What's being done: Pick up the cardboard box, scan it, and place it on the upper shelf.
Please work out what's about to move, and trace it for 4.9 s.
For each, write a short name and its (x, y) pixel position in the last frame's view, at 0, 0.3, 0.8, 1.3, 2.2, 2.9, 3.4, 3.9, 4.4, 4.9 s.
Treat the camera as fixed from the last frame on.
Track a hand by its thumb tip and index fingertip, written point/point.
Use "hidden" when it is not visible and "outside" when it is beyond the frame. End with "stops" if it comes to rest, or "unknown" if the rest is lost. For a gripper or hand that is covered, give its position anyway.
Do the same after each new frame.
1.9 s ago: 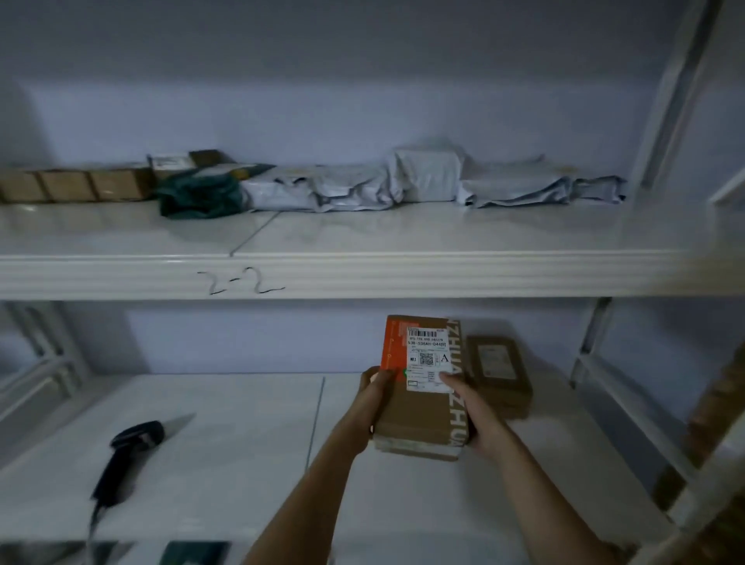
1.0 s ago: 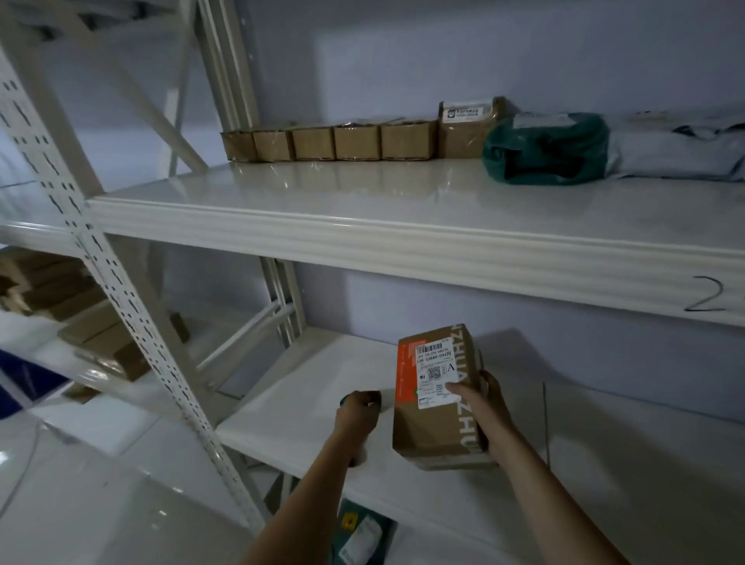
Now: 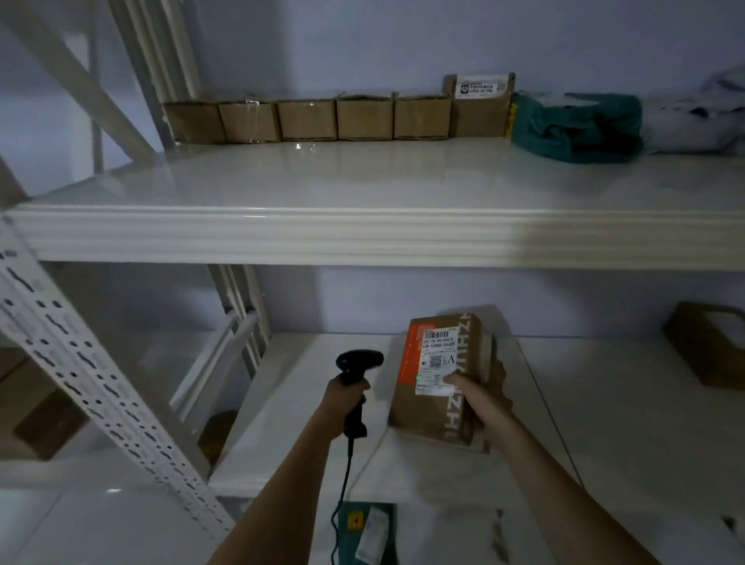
cardboard box with orange patch: (441, 380) (439, 383) (437, 372) (438, 370) (435, 371) (456, 393) (557, 410) outside outside outside
black handheld barcode scanner: (354, 387) (358, 370) (384, 339) (393, 341) (373, 354) (358, 421) (368, 412) (368, 412) hidden hidden
left hand: (366, 389)/(366, 389) (372, 366)/(373, 370) (399, 336)/(396, 345) (412, 337)/(405, 348) (384, 360)/(384, 357) (356, 424)/(343, 427) (522, 368)/(541, 368) outside unknown
right hand: (442, 378)/(484, 356) (428, 388)/(496, 362) (429, 384)/(496, 342) (434, 380)/(497, 338) (436, 378)/(493, 343) (471, 384)/(473, 383) (628, 395)/(580, 387) outside unknown

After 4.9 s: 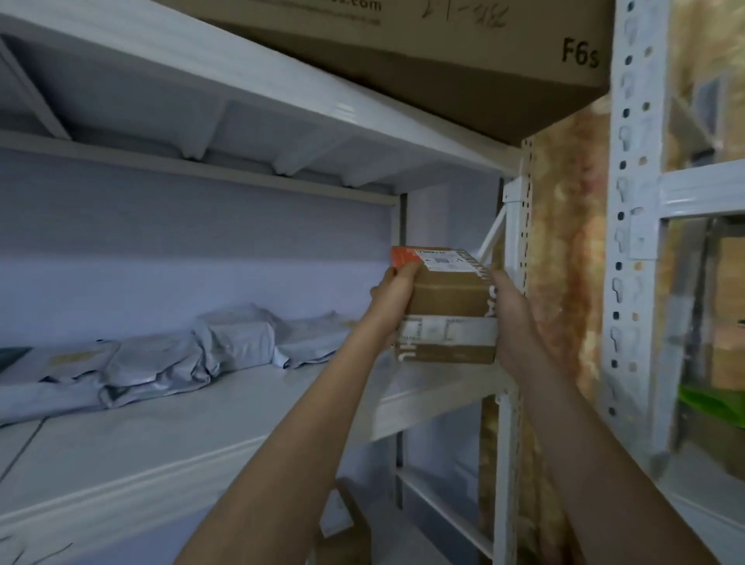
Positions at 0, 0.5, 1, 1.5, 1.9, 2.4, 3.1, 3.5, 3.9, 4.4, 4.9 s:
cardboard box with orange patch: (446, 305) (423, 294) (400, 322) (388, 319) (385, 318) (392, 316) stops
small plain cardboard box with white label: (341, 527) (341, 527) (341, 527) (341, 527) (341, 527) (341, 527) (341, 527) (341, 527) (339, 546) outside outside
left hand: (420, 259)/(415, 268) (429, 288)/(421, 277) (419, 313)/(402, 306) (399, 318)/(389, 323) (400, 318)/(387, 321) (383, 309)/(372, 302) (335, 528)/(350, 525) (306, 530)/(315, 533) (325, 528)/(319, 538) (322, 542)/outside outside
right hand: (479, 267)/(463, 280) (449, 250)/(450, 261) (435, 285)/(425, 288) (413, 279)/(414, 289) (414, 280)/(416, 287) (416, 288)/(415, 285) (400, 495)/(393, 495) (383, 504)/(377, 515) (364, 516)/(370, 522) (342, 538)/(349, 561) outside

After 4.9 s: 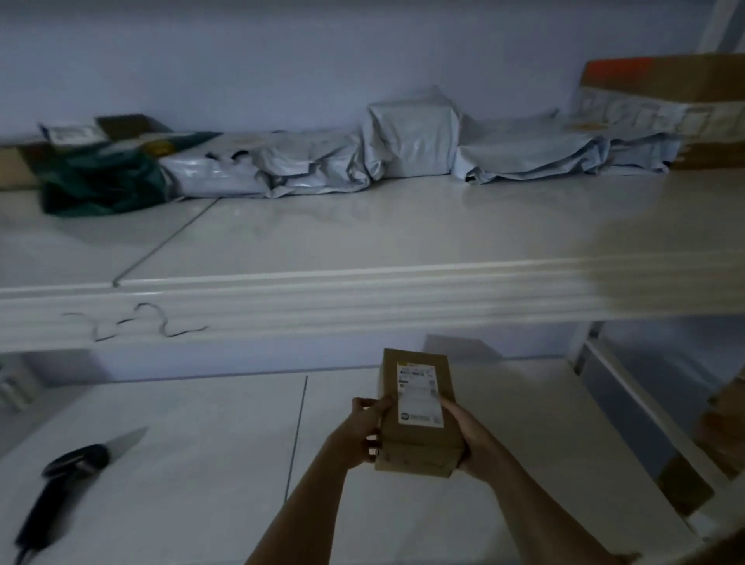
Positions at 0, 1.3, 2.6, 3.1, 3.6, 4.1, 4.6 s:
small plain cardboard box with white label: (418, 412) (147, 412) (99, 439) (79, 441) (91, 441) (94, 452) (119, 451)
black handheld barcode scanner: (58, 490) (21, 492) outside outside outside outside outside
left hand: (400, 396)/(382, 408) (58, 491)/(46, 492) outside outside outside (26, 492)/(20, 497) (73, 416)/(92, 431)
right hand: (429, 395)/(417, 405) (116, 405)/(179, 389) (23, 455)/(128, 424) (13, 457)/(115, 409) (26, 451)/(128, 417) (70, 435)/(94, 452) (107, 430)/(109, 437)

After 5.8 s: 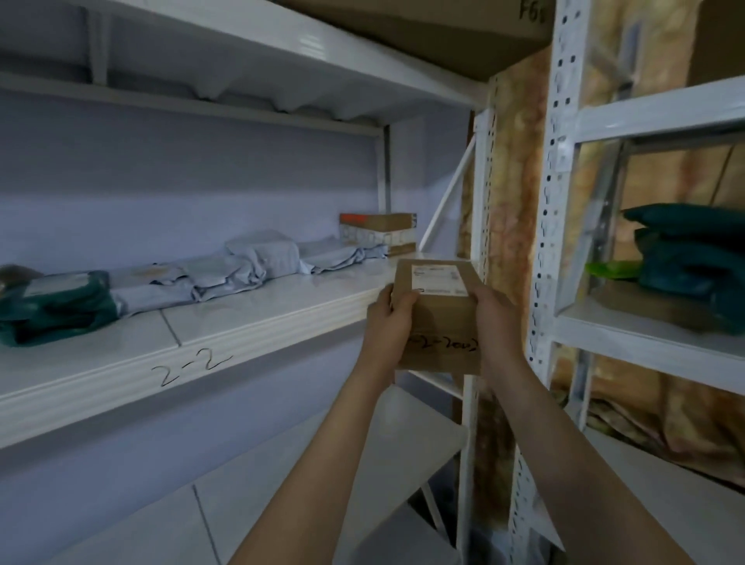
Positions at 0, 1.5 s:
small plain cardboard box with white label: (439, 316) (386, 198)
left hand: (414, 288)/(412, 279) (379, 207)/(380, 201)
right hand: (472, 281)/(461, 286) (397, 194)/(405, 187)

